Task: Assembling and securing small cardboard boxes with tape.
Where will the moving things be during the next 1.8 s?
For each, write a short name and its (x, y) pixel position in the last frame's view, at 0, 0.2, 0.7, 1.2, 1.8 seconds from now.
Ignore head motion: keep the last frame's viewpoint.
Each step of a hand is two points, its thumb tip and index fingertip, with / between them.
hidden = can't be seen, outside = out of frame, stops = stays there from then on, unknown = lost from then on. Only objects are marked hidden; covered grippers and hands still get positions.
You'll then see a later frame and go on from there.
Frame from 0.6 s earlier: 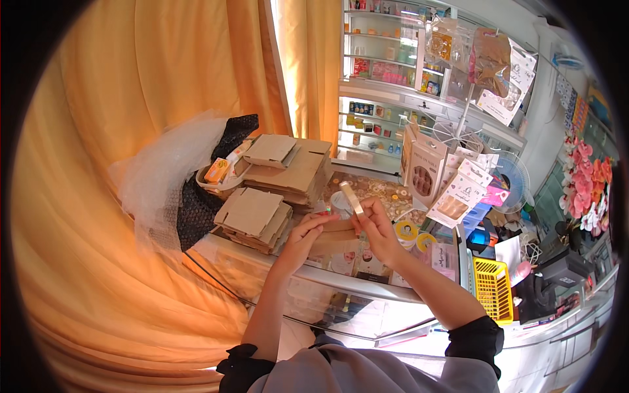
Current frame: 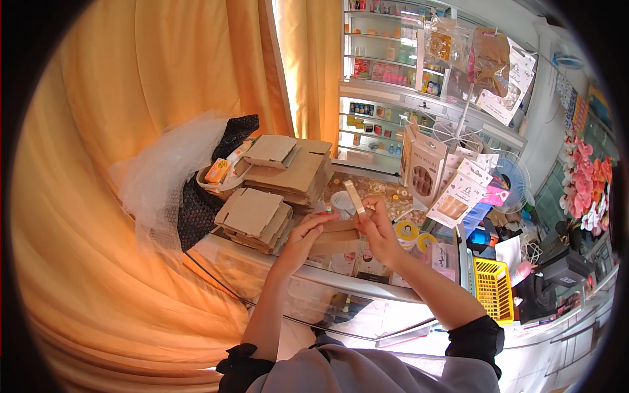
strip of yellowish tape: (355, 197) (348, 203) (345, 209) (348, 199) (345, 201)
right hand: (360, 216)/(360, 210) (358, 217)/(358, 212) (352, 221)/(351, 206) (352, 220)/(348, 206) (351, 220)/(344, 210)

